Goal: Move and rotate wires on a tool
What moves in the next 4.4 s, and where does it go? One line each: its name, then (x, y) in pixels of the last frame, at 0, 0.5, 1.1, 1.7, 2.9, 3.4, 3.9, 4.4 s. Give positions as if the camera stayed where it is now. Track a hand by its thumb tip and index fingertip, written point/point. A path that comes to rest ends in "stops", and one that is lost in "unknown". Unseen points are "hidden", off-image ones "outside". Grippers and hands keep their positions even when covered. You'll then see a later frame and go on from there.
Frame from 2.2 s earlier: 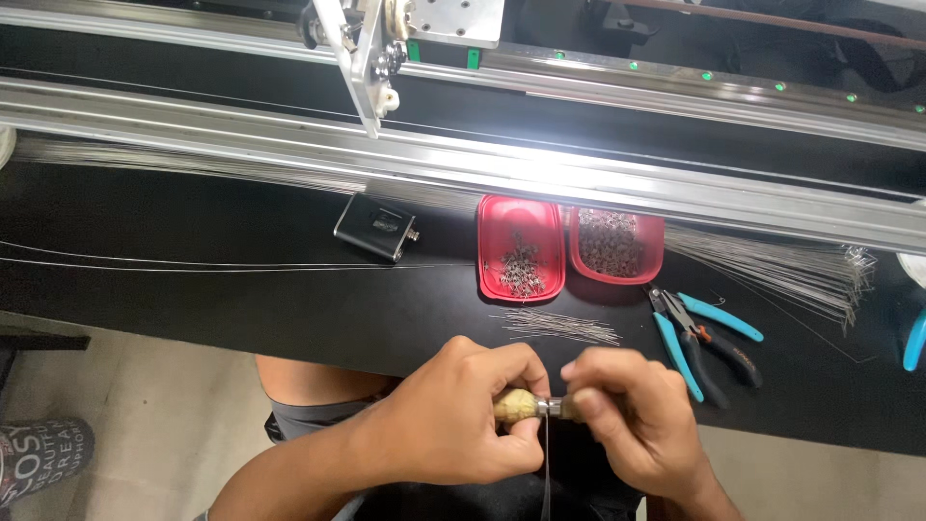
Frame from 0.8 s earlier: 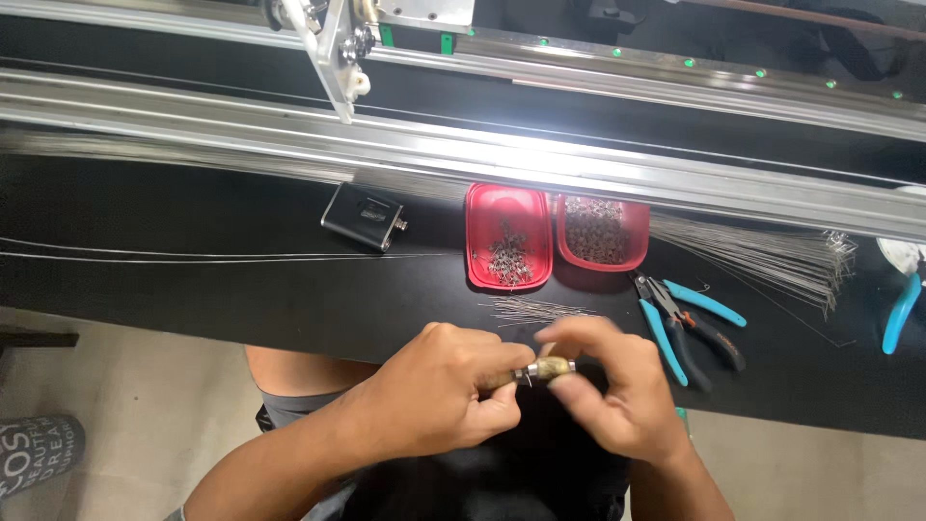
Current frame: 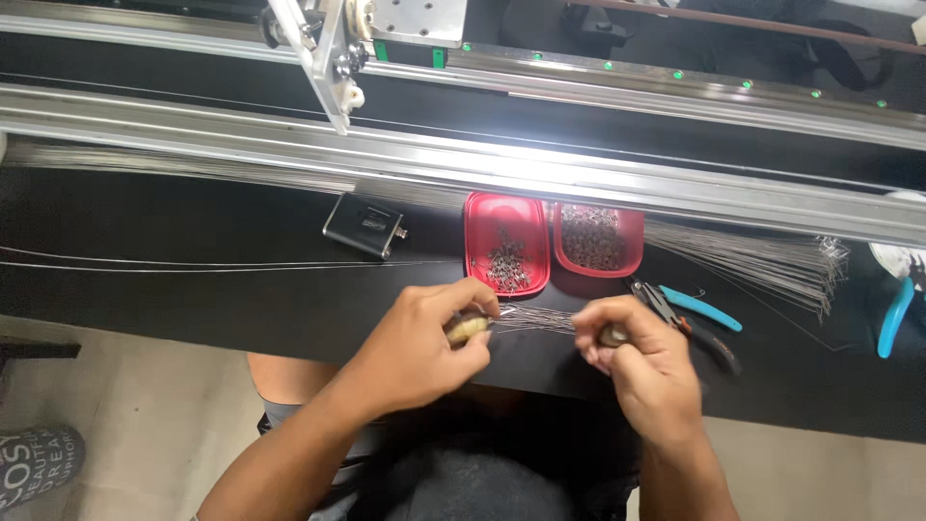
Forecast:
wooden-handled tool with metal pin: (467, 330) (464, 335) (481, 373) (500, 405) (484, 404) (503, 413) (502, 406) (508, 405)
wooden-handled tool with metal socket: (612, 334) (622, 350) (636, 372) (604, 379) (565, 403) (557, 403) (556, 405) (557, 396)
short thin wire: hidden hidden (559, 359) (537, 396) (512, 409) (537, 456) (529, 387) (530, 400)
left hand: (477, 340)/(489, 324) (482, 348)/(472, 327) (493, 389)/(493, 368) (513, 429)/(512, 402) (493, 425)/(503, 409) (506, 422)/(505, 419) (505, 428)/(519, 370) (509, 421)/(504, 416)
right hand: (617, 362)/(579, 324) (558, 316)/(563, 313) (594, 341)/(587, 344) (553, 363)/(555, 375) (572, 410)/(557, 398) (581, 393)/(551, 403) (560, 391)/(562, 410) (573, 404)/(548, 374)

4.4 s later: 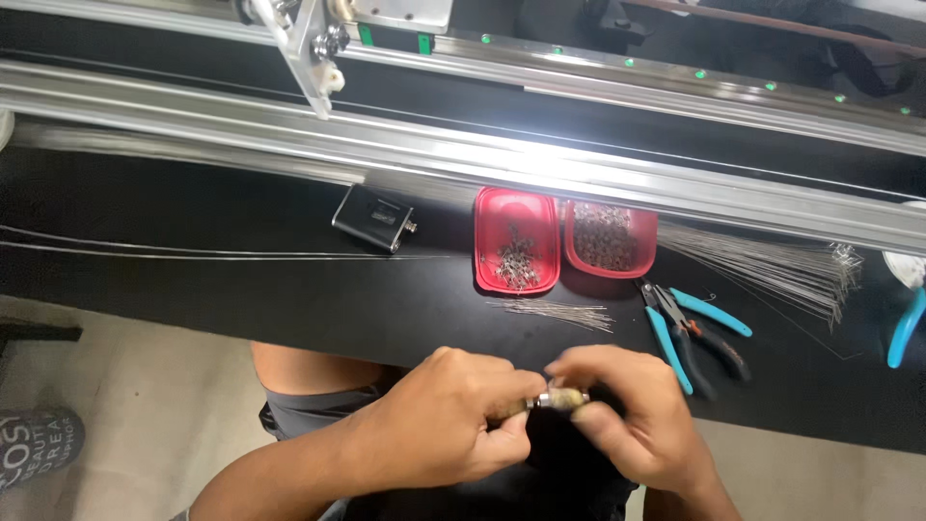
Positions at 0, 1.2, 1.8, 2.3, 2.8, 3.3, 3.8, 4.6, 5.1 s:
wooden-handled tool with metal pin: (514, 405) (472, 340) (506, 391) (525, 415) (499, 390) (512, 391) (520, 400) (517, 396) (499, 364)
wooden-handled tool with metal socket: (564, 398) hidden (596, 377) (584, 361) (577, 377) (569, 394) (571, 392) (569, 389) hidden
short thin wire: hidden hidden (560, 351) (542, 373) (528, 401) (549, 426) (548, 429) (541, 386) (520, 357)
left hand: (514, 422)/(510, 417) (482, 355)/(476, 334) (520, 415)/(518, 387) (522, 423)/(559, 407) (509, 414)/(516, 400) (526, 413)/(529, 360) (523, 420)/(529, 410) (520, 412)/(520, 397) (503, 378)/(519, 343)
right hand: (582, 407)/(556, 375) (576, 319)/(576, 313) (541, 379)/(550, 390) (544, 357)/(553, 369) (586, 400)/(588, 395) (563, 407)/(559, 379) (595, 382)/(573, 400) (565, 400)/(566, 380) (629, 365)/(637, 345)

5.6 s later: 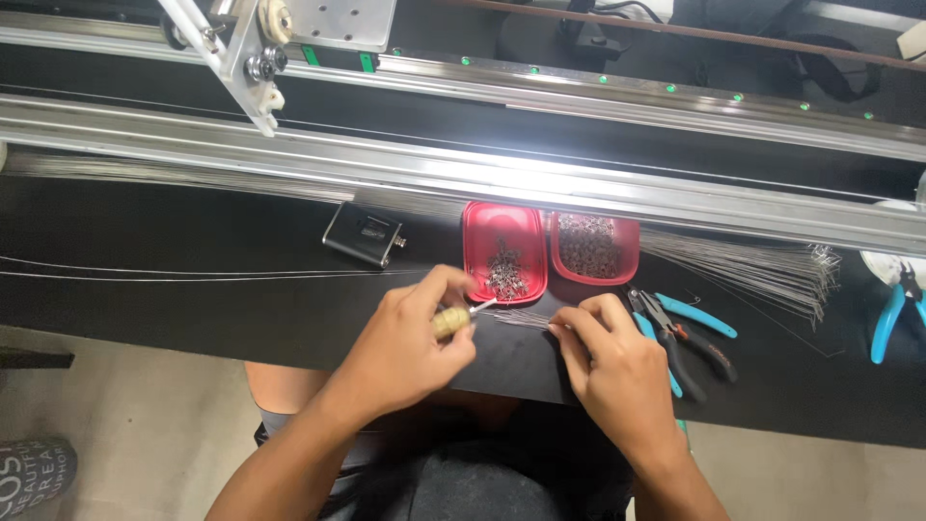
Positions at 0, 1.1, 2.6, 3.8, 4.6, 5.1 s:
wooden-handled tool with metal pin: (453, 320) (504, 417) (499, 415) (502, 401) (458, 322) (497, 396)
short thin wire: hidden (534, 374) (535, 443) (529, 403) hidden hidden
left hand: (466, 331)/(473, 294) (508, 436)/(532, 387) (505, 431)/(498, 426) (500, 410)/(499, 391) (469, 335)/(474, 296) (513, 417)/(518, 394)
right hand: (557, 327)/(559, 323) (532, 370)/(533, 385) (549, 422)/(544, 376) (569, 376)/(559, 414) (559, 332)/(560, 326) (569, 371)/(565, 378)

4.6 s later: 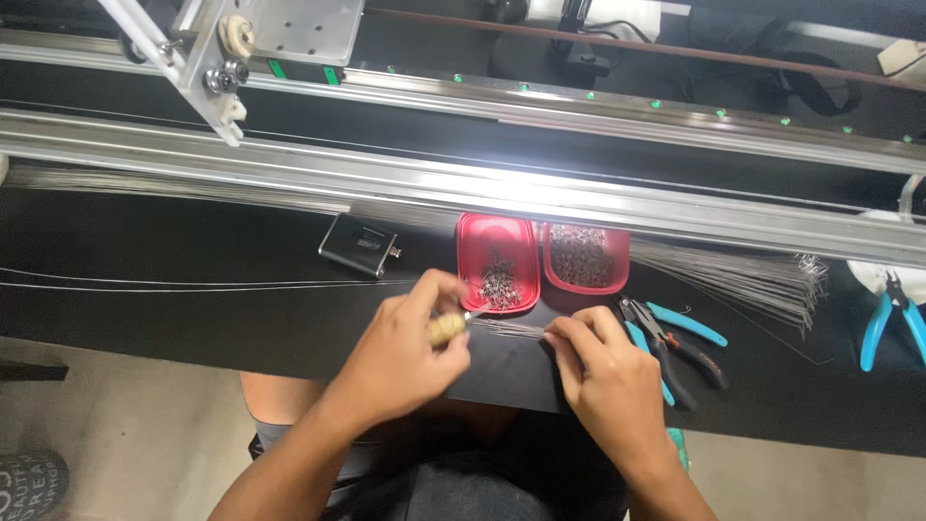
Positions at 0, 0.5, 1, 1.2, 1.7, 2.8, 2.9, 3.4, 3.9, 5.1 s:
wooden-handled tool with metal pin: (449, 327) (487, 400) (500, 419) (513, 447) (487, 419) (503, 421) (502, 418) (501, 421) (493, 411) (479, 389)
wooden-handled tool with metal socket: hidden hidden (586, 396) hidden hidden (554, 411) (556, 413) (551, 412) (545, 404) (631, 388)
short thin wire: hidden (552, 384) (541, 380) (545, 402) (518, 421) (529, 417) (528, 408) (531, 428) (517, 405) hidden
left hand: (460, 340)/(465, 302) (502, 422)/(507, 398) (510, 440)/(509, 413) (515, 466)/(527, 437) (496, 440)/(507, 421) (509, 437)/(500, 436) (508, 435)/(528, 412) (509, 439)/(519, 430) (492, 417)/(491, 401) (493, 406)/(495, 386)
right hand: (549, 337)/(550, 331) (558, 376)/(554, 383) (536, 390)/(540, 399) (542, 380)/(551, 393) (576, 429)/(563, 427) (576, 405)/(557, 411) (550, 427)/(549, 398) (561, 394)/(548, 420) (542, 404)/(544, 413) (591, 360)/(586, 370)

